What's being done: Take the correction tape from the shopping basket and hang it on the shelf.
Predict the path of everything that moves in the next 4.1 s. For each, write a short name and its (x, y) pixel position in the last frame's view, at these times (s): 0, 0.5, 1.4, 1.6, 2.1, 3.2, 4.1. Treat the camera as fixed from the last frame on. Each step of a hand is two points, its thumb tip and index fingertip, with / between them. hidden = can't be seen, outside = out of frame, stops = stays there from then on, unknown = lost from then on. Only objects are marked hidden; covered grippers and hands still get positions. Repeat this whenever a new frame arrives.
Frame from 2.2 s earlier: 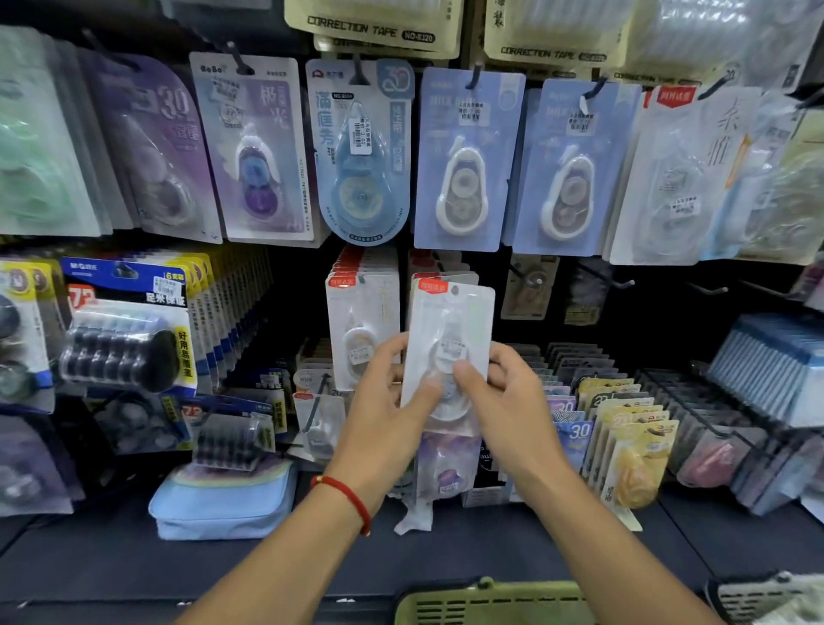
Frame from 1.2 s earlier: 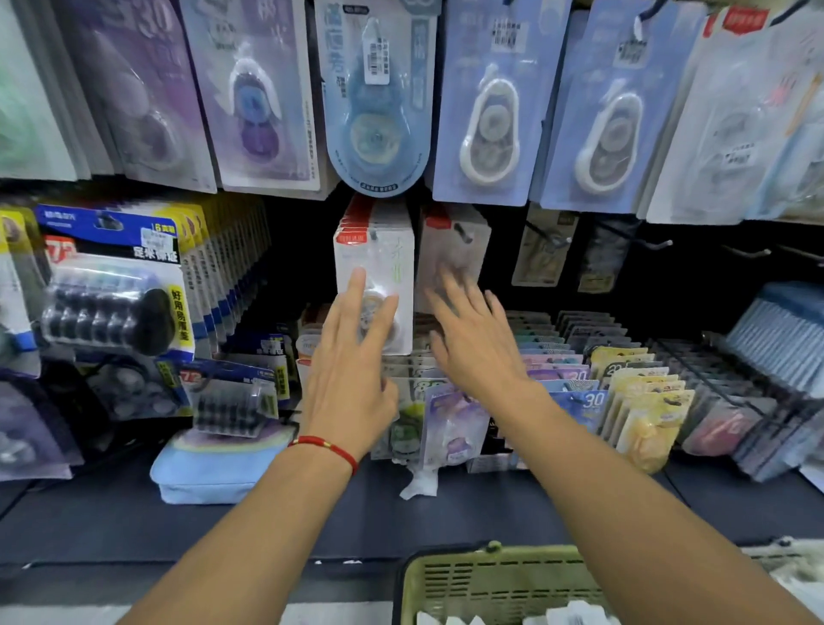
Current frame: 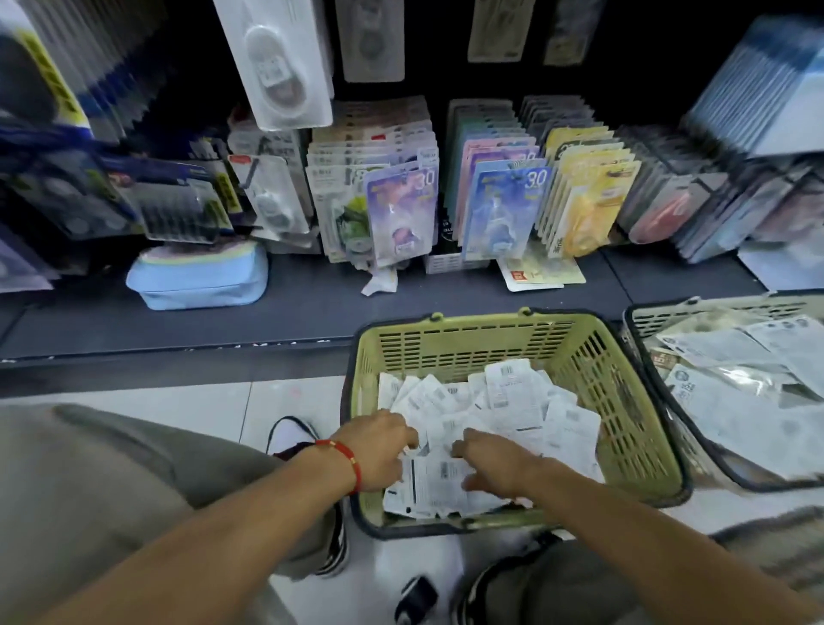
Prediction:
white correction tape pack: hidden (385, 377) (376, 369) (374, 370) (385, 369) (366, 342) (216, 20)
white correction tape pack: hidden hidden (413, 377) (407, 380) (417, 378) hidden outside
white correction tape pack: hidden hidden hidden hidden (469, 381) (411, 361) outside
white correction tape pack: hidden hidden hidden hidden hidden (518, 372) (375, 28)
left hand: (390, 456)/(411, 441) (412, 393)/(414, 388) (424, 394)/(416, 374) (419, 399)/(408, 376) (426, 395)/(415, 374) (415, 375)/(404, 347) (316, 73)/(305, 26)
right hand: (465, 483)/(456, 447) (429, 402)/(419, 394) (460, 389)/(463, 396) (565, 473)/(503, 443) (503, 336)/(502, 358) (538, 320)/(542, 339) (392, 72)/(411, 27)

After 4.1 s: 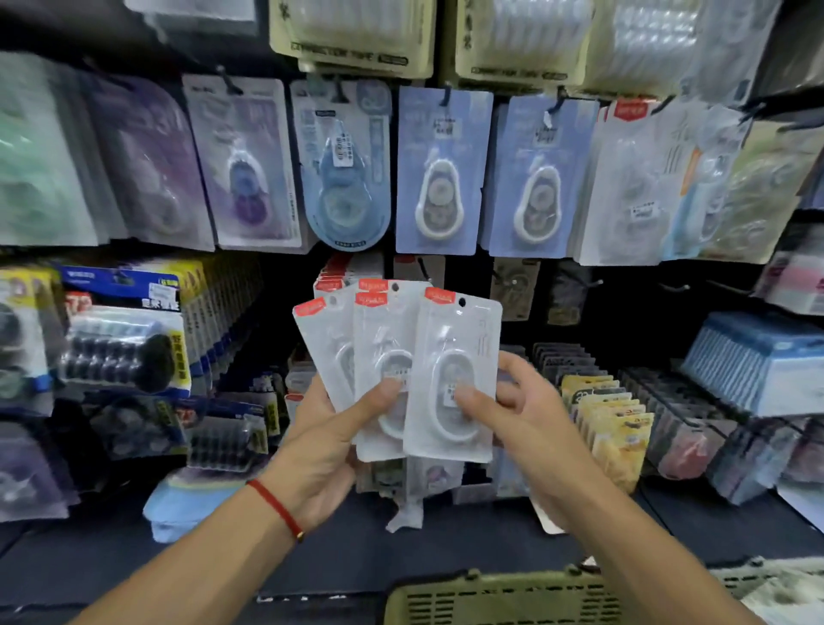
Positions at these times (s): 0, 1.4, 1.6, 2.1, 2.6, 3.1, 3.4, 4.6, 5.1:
white correction tape pack: (330, 350) (305, 342) (294, 341) (268, 333) (307, 343) (339, 357) (323, 350) (422, 340) (424, 298)
white correction tape pack: (393, 287) (347, 319) (347, 341) (337, 338) (372, 349) (444, 340) (436, 341) (406, 271) hidden
white correction tape pack: (382, 371) (335, 349) (361, 348) (393, 335) (375, 285) (375, 285) (375, 285) hidden hidden
white correction tape pack: (452, 375) (395, 271) (395, 271) (395, 271) hidden hidden hidden hidden hidden
left hand: (399, 390)/(388, 347) (375, 374)/(363, 334) (361, 374)/(348, 340) (341, 367)/(312, 330) (373, 383)/(348, 346) (361, 376)/(350, 350) (343, 380)/(328, 354) (392, 395)/(383, 352) (366, 412)/(367, 343)
right hand: (457, 389)/(468, 354) (401, 374)/(400, 356) (420, 366)/(429, 354) (439, 341)/(446, 332) (426, 321)/(416, 327) (454, 344)/(453, 335) (448, 340)/(454, 331) (429, 340)/(432, 335) (420, 359)/(409, 319)

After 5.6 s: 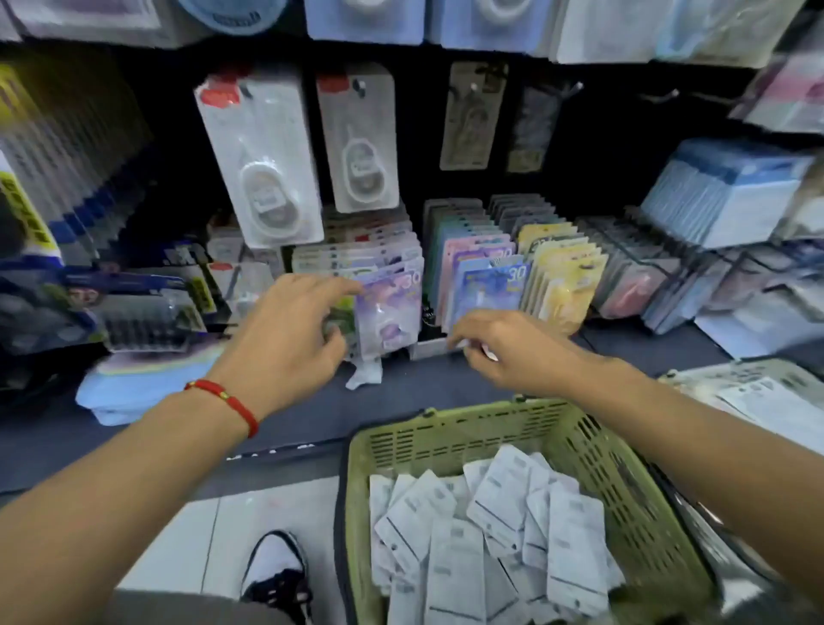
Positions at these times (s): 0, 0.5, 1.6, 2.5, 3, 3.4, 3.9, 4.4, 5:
white correction tape pack: hidden hidden (437, 508) (404, 493) (412, 447) (386, 293) (195, 128) (141, 107) (226, 168)
white correction tape pack: hidden hidden hidden (442, 516) (458, 466) (414, 284) (269, 175) (246, 148) (368, 163)
white correction tape pack: hidden hidden hidden hidden (558, 465) (467, 321) (373, 164) (319, 52) (319, 52)
left hand: (328, 338)/(353, 290) (426, 595)/(452, 558) (448, 528)/(443, 501) (442, 529)/(432, 515) (462, 481)/(451, 458) (449, 343)/(439, 300) (287, 184)/(251, 146) (259, 163)/(187, 117) (264, 188)/(228, 152)
right hand: (468, 344)/(451, 342) (587, 552)/(544, 508) (568, 557)/(540, 492) (539, 580)/(537, 493) (561, 393)/(564, 415) (501, 234)/(504, 243) (381, 158)/(387, 157) (370, 158)/(399, 145) (387, 154)/(400, 139)

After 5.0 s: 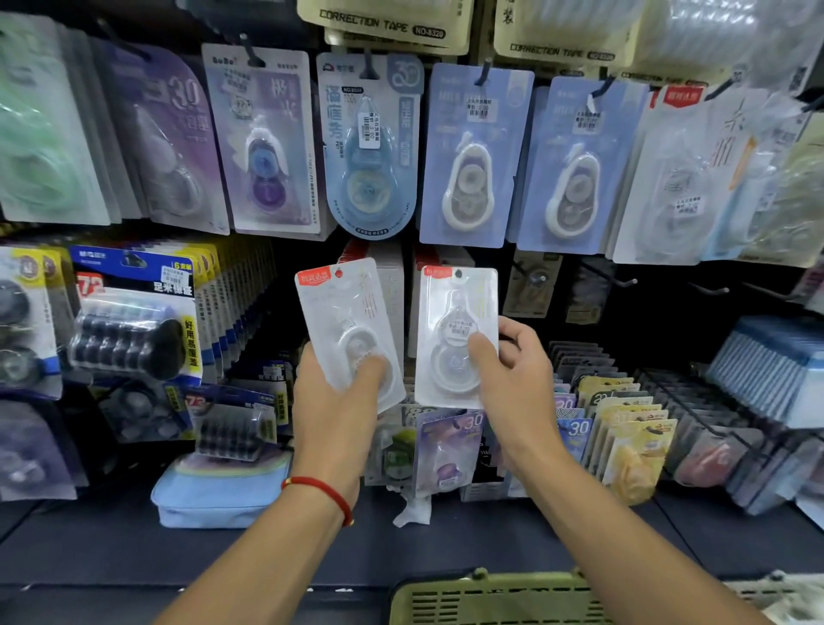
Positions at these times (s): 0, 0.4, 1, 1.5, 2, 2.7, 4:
white correction tape pack: (350, 335) (354, 331) (454, 338) (452, 326) (446, 316) (426, 319) (426, 319)
white correction tape pack: (457, 336) (453, 339) (439, 263) hidden hidden hidden hidden
left hand: (377, 354)/(356, 326) (378, 357)/(343, 334) (439, 389)/(409, 325) (402, 399)/(397, 335) (379, 421)/(381, 344) outside outside
right hand: (474, 333)/(485, 319) (472, 333)/(483, 319) (468, 339)/(474, 329) (458, 351)/(487, 311) (454, 399)/(433, 354) outside outside

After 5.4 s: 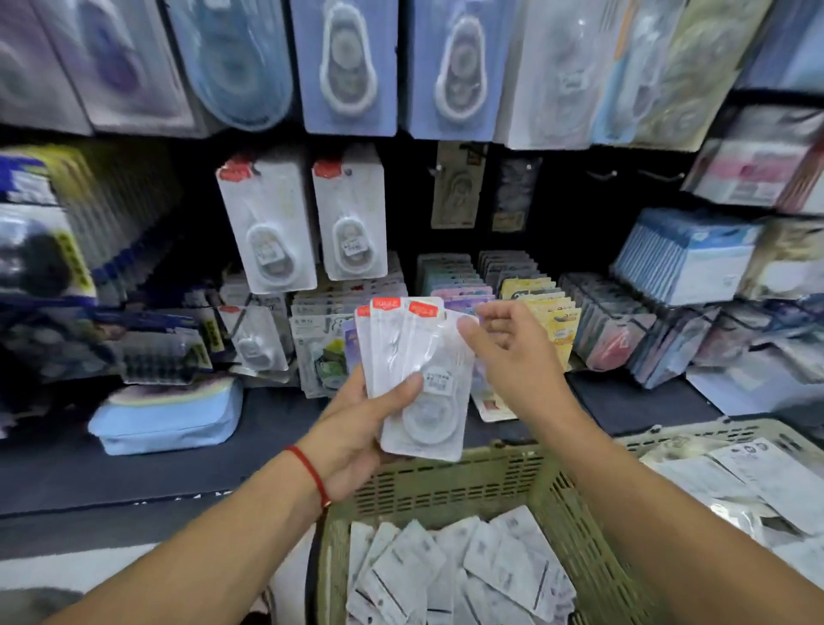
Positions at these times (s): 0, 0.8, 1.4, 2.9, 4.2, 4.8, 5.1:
white correction tape pack: (364, 345) (164, 231) (145, 236) (377, 248) (423, 247) stops
white correction tape pack: (386, 348) (215, 237) (195, 239) (439, 219) hidden hidden hidden
white correction tape pack: (431, 381) (338, 228) (328, 206) (328, 206) (355, 224) (357, 269) (357, 269)
white correction tape pack: hidden hidden hidden hidden hidden (492, 562) (476, 506)
left hand: (422, 385)/(419, 349) (213, 234)/(190, 217) (188, 234)/(167, 218) (382, 269)/(368, 239) (377, 325)/(378, 274) (384, 577)/(409, 541) (432, 542)/(435, 479)
right hand: (463, 317)/(475, 314) (354, 237)/(365, 217) (365, 259)/(394, 225) (446, 253)/(466, 241) (475, 385)/(473, 383) (538, 607)/(516, 550) (511, 511)/(521, 519)

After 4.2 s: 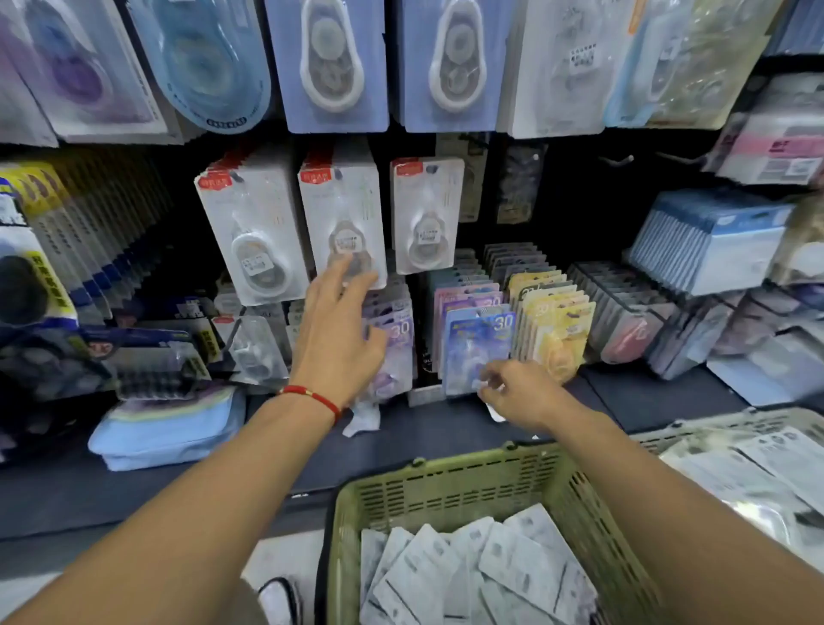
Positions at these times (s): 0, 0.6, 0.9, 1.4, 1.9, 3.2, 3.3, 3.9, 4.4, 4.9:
white correction tape pack: (344, 222) (350, 270) stops
white correction tape pack: hidden (508, 564) (489, 511) (335, 497) (349, 489) (280, 238) (261, 223) (311, 222) (338, 246) (403, 244)
white correction tape pack: hidden hidden hidden hidden (455, 519) (333, 243) (317, 226) (371, 232) (442, 225) (446, 179)
white correction tape pack: hidden hidden hidden hidden (425, 574) (445, 248) (437, 243) (433, 184) hidden hidden
left hand: (374, 330)/(373, 274) (394, 593)/(420, 552) (444, 554)/(445, 486) (327, 529)/(320, 507) (344, 507)/(345, 486) (323, 261)/(300, 233) (309, 248)/(284, 225) (371, 256)/(337, 234) (351, 263)/(336, 233) (405, 267)/(387, 221)
right hand: (483, 386)/(481, 383) (557, 610)/(532, 550) (526, 515)/(537, 523) outside/(403, 567) (454, 522)/(451, 525) (458, 236)/(463, 244) (457, 236)/(455, 231) (394, 255)/(395, 260) (459, 229)/(459, 199) (419, 250)/(418, 241)

